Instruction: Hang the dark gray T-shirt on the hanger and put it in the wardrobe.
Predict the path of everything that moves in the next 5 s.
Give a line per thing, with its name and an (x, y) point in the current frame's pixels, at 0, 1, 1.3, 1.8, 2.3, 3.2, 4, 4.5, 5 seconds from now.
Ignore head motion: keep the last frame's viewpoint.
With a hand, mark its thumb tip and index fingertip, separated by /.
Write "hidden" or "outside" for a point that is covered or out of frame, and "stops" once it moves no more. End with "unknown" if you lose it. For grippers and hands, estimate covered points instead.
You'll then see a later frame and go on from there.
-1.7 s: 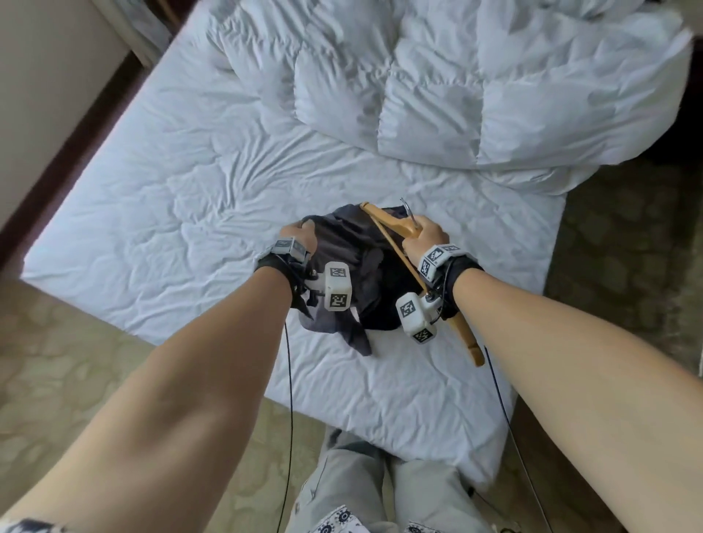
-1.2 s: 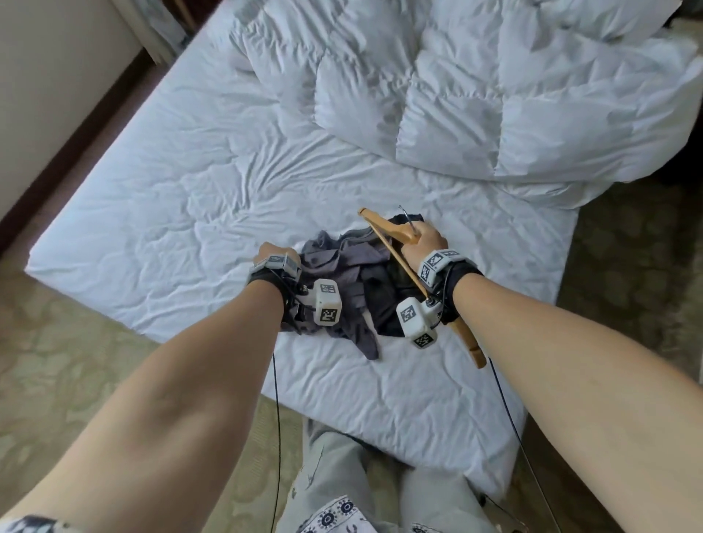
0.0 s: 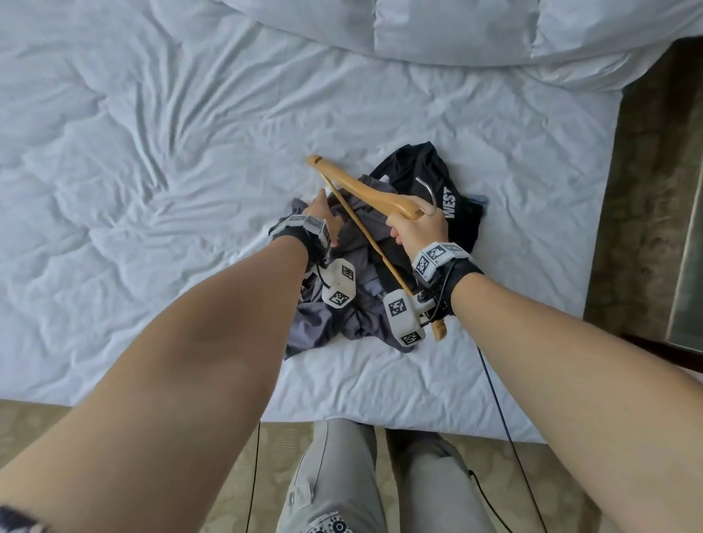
dark gray T-shirt: (354, 275) (366, 344) (431, 402) hidden hidden hidden hidden hidden hidden
wooden hanger: (401, 208) (490, 190) (671, 158) hidden hidden hidden hidden hidden hidden
left hand: (335, 220)/(322, 195) (359, 201)/(368, 201) (495, 152)/(496, 107) unknown
right hand: (391, 218)/(387, 208) (481, 222)/(475, 166) (619, 256)/(676, 77) unknown

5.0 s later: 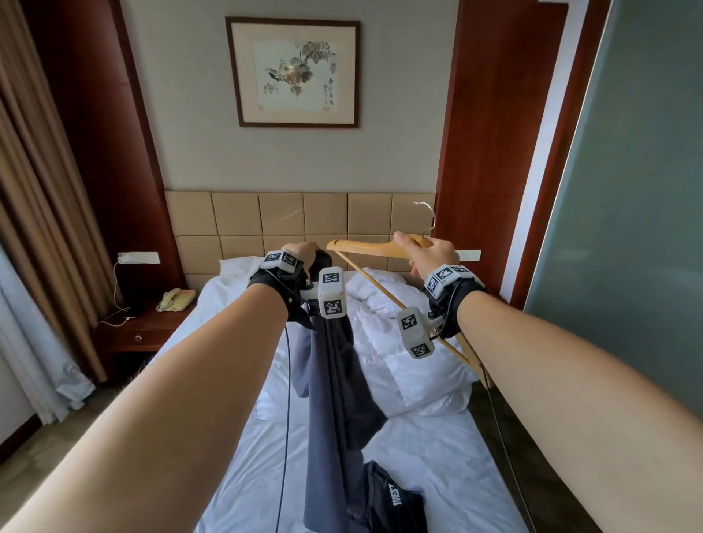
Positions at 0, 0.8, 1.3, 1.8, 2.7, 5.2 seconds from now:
dark gray T-shirt: (335, 390) (272, 392) (302, 387) (372, 372) (331, 371) (374, 361)
wooden hanger: (409, 246) (409, 247) (379, 252) (383, 250) (373, 261) (372, 246)
left hand: (317, 247)/(312, 252) (275, 245)/(287, 249) (327, 249)/(326, 261) (387, 224)/(368, 249) (384, 244)/(369, 258) (383, 228)/(353, 243)
right hand: (398, 229)/(408, 256) (416, 229)/(410, 254) (381, 232)/(380, 258) (377, 214)/(372, 250) (392, 272)/(384, 265) (427, 268)/(432, 259)

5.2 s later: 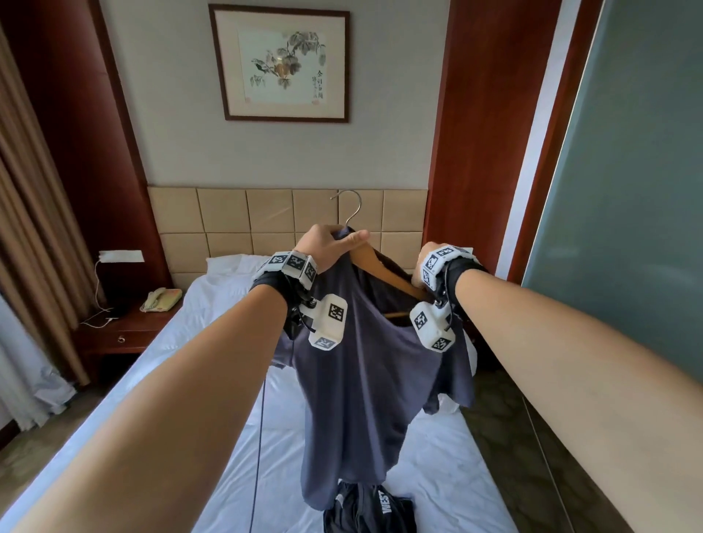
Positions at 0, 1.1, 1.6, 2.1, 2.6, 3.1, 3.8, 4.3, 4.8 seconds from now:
dark gray T-shirt: (360, 374) (387, 381) (438, 397) (477, 449) (466, 447) (479, 471) (434, 457) (439, 469) (443, 471)
wooden hanger: (357, 251) (435, 206) (464, 204) (504, 222) (515, 219) (448, 236) (416, 244) (417, 245) (437, 235)
left hand: (369, 232)/(337, 247) (325, 225)/(324, 243) (368, 230)/(368, 237) (373, 264)/(366, 279) (371, 261)/(369, 275) (503, 214)/(458, 250) (433, 219)/(418, 257) (441, 217)/(417, 249) (455, 205)/(437, 234)
right hand: (417, 273)/(422, 263) (438, 226)/(454, 210) (475, 226)/(487, 208) (521, 248)/(528, 227) (533, 244)/(528, 225) (455, 258)/(445, 242) (493, 270)/(493, 287) (481, 264)/(475, 280) (440, 268)/(438, 265)

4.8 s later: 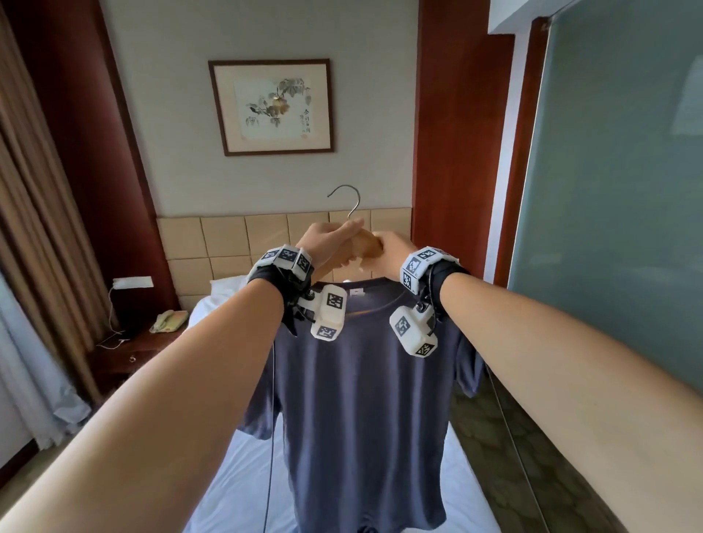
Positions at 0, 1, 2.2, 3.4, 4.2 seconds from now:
dark gray T-shirt: (365, 407) (579, 496) hidden hidden hidden
wooden hanger: (357, 240) (649, 261) hidden hidden hidden
left hand: (362, 218)/(359, 239) (625, 294)/(625, 269) unknown
right hand: (362, 263)/(361, 262) (655, 305)/(677, 294) unknown

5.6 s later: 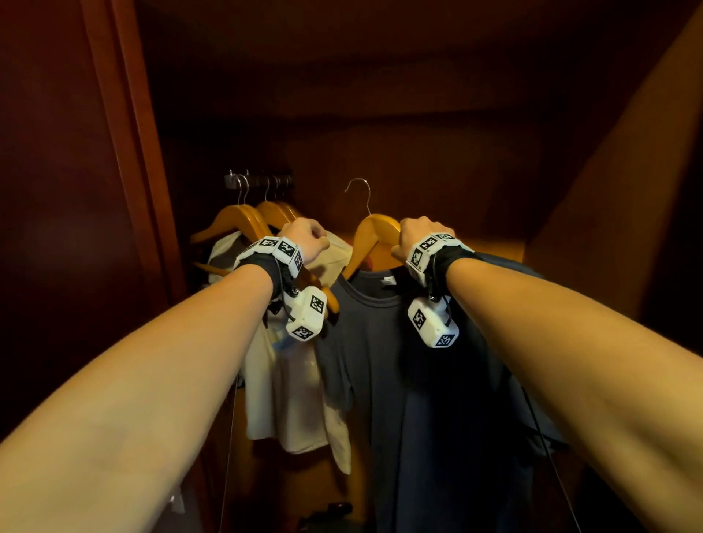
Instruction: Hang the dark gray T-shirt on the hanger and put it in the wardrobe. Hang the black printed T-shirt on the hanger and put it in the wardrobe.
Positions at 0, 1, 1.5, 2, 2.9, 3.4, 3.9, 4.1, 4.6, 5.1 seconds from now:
dark gray T-shirt: (428, 396) (318, 345) (306, 354) (289, 370) (289, 370) (289, 370) (289, 370) (289, 370) (289, 370) hidden
wooden hanger: (376, 230) (269, 199) (273, 213) (263, 214) (263, 214) (263, 214) (263, 214) (263, 214) hidden hidden
wooden hanger: (248, 218) (248, 218) (248, 218) (248, 214) (249, 199) (272, 192) (294, 246) (324, 297) outside hidden
left hand: (329, 241)/(328, 238) (248, 193)/(239, 195) (247, 202)/(238, 199) (247, 200)/(238, 201) (243, 183)/(232, 193) (263, 192)/(266, 205) (310, 226)/(319, 250) (343, 271)/(357, 294) outside unknown
right hand: (397, 248)/(407, 242) (286, 225)/(295, 212) (266, 241)/(286, 224) (250, 205)/(254, 216) (264, 186)/(264, 200) (279, 188)/(283, 189) (323, 273)/(321, 250) (359, 326)/(354, 298) outside unknown

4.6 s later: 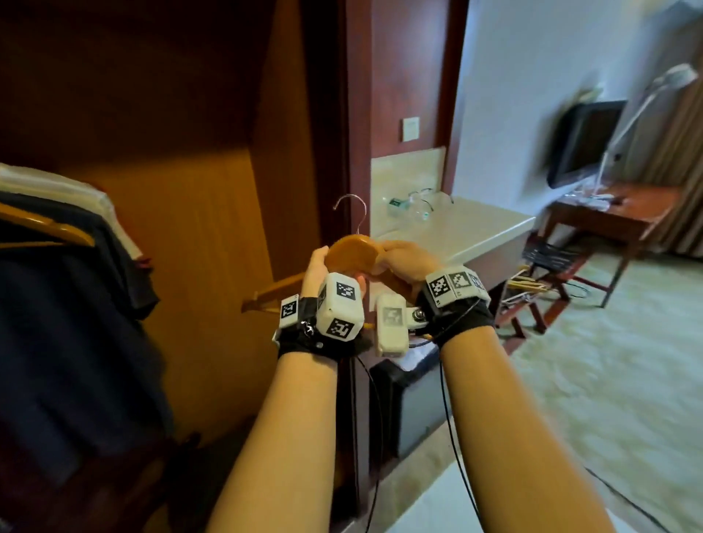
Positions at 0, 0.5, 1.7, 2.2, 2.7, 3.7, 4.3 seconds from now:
wooden hanger: (355, 252) (615, 264) outside outside outside outside outside
left hand: (336, 246)/(346, 261) (596, 260)/(627, 274) outside outside outside outside outside
right hand: (373, 272)/(365, 265) (639, 289)/(626, 283) outside outside outside outside outside

